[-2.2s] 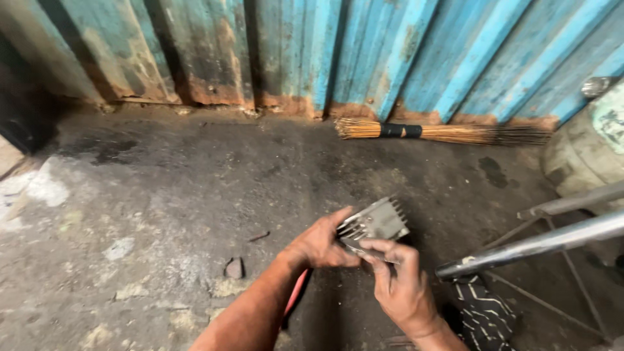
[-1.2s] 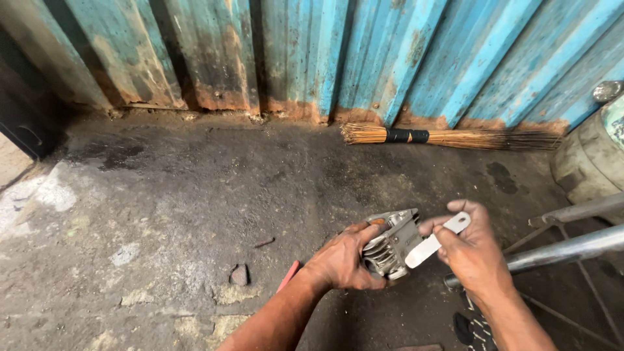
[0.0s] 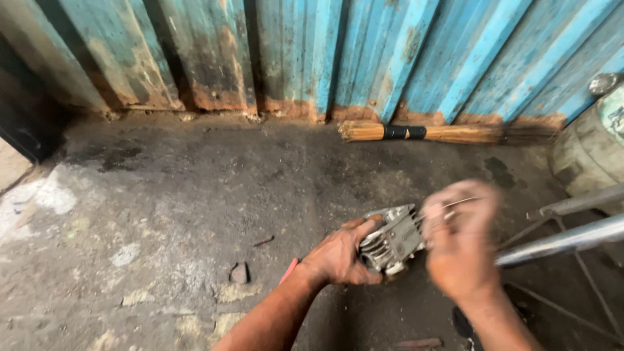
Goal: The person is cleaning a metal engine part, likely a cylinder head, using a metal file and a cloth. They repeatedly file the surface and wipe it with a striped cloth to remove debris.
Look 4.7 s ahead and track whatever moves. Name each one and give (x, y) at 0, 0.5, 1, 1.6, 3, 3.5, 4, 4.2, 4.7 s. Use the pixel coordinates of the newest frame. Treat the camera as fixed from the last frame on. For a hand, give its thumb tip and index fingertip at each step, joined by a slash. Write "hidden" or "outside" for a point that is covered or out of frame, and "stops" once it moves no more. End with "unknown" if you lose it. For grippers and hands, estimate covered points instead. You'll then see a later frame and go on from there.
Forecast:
finned metal engine cylinder: (392, 240) (385, 240) (378, 231) (379, 227) (380, 223) (382, 229) (379, 227) (378, 228) (386, 224)
flat metal file: (450, 205) (406, 228) (413, 243) (421, 260) (375, 233) (393, 257) (374, 250) (379, 251) (384, 253)
left hand: (381, 279)/(384, 223) (379, 279)/(385, 225) (372, 266)/(368, 211) (375, 263)/(363, 223) (378, 265)/(366, 223) (376, 266)/(363, 227) (371, 265)/(362, 223) stops
right hand: (433, 208)/(454, 190) (399, 231)/(407, 211) (394, 286)/(385, 268) (416, 271)/(412, 249) (375, 234)/(365, 220) (385, 249)/(374, 233) (374, 250)/(368, 239) (380, 244)/(379, 236) (373, 244)/(362, 228)

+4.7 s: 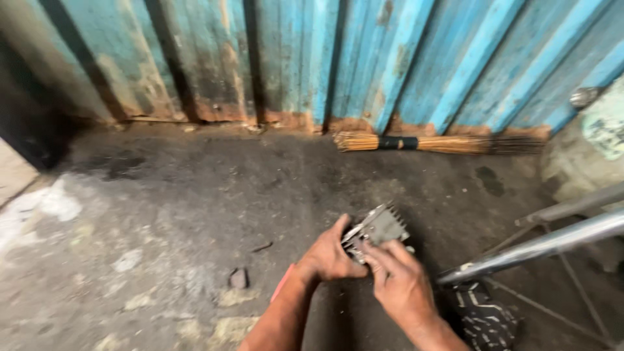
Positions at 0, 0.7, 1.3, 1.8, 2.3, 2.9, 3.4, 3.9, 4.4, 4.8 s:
finned metal engine cylinder: (376, 232) (369, 230) (365, 230) (353, 236) (353, 240) (367, 230) (371, 233) (366, 231) (366, 231) (362, 237)
flat metal file: (372, 257) (348, 247) (363, 237) (352, 220) (357, 221) (360, 233) (371, 251) (356, 234) (344, 218) (349, 223)
left hand: (358, 268)/(350, 232) (358, 267)/(348, 221) (358, 265)/(347, 232) (361, 269)/(353, 227) (358, 271)/(355, 232) (361, 268)/(361, 232) (364, 268)/(360, 228) (359, 267)/(351, 227) (358, 270)/(355, 230) (361, 269)/(360, 223)
right hand: (363, 250)/(353, 234) (350, 247)/(338, 232) (366, 243)/(371, 224) (351, 223)/(347, 209) (359, 226)/(353, 215) (358, 241)/(354, 225) (365, 253)/(365, 243) (363, 241)/(360, 232) (346, 223)/(341, 213) (352, 225)/(346, 213)

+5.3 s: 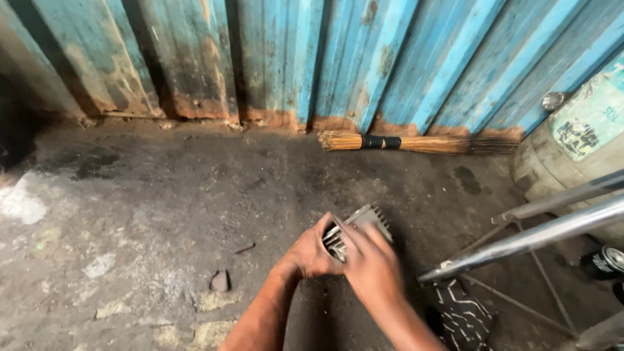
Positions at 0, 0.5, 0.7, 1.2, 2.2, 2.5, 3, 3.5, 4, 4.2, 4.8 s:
flat metal file: (347, 234) (366, 252) (338, 217) (340, 224) (347, 221) (347, 232) (351, 244) (400, 232) (368, 249) (392, 232) (373, 249)
left hand: (351, 265)/(343, 230) (349, 259)/(342, 212) (347, 261)/(345, 217) (342, 265)/(342, 228) (353, 261)/(344, 228) (351, 264)/(340, 231) (359, 263)/(347, 227) (355, 265)/(348, 221) (355, 271)/(347, 222) (354, 267)/(348, 226) (355, 270)/(349, 220)
right hand: (352, 240)/(347, 226) (361, 249)/(357, 235) (340, 220)/(334, 209) (347, 231)/(341, 220) (356, 231)/(346, 217) (352, 236)/(344, 223) (360, 246)/(350, 237) (388, 239)/(376, 231) (377, 248)/(356, 254) (382, 248)/(365, 249) (385, 259)/(362, 246)

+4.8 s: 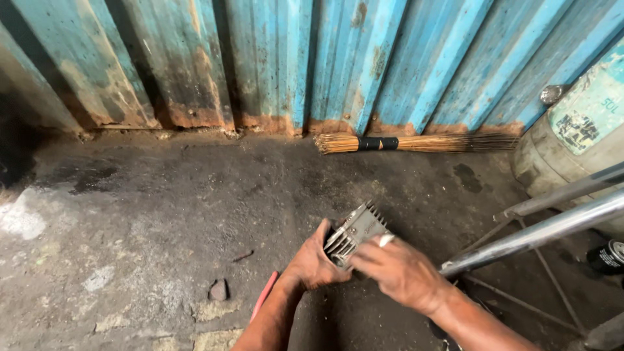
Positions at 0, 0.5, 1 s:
flat metal file: (369, 252) (414, 233) (410, 234)
right hand: (381, 261)/(358, 249) (414, 238)/(401, 230) (412, 229)/(412, 223)

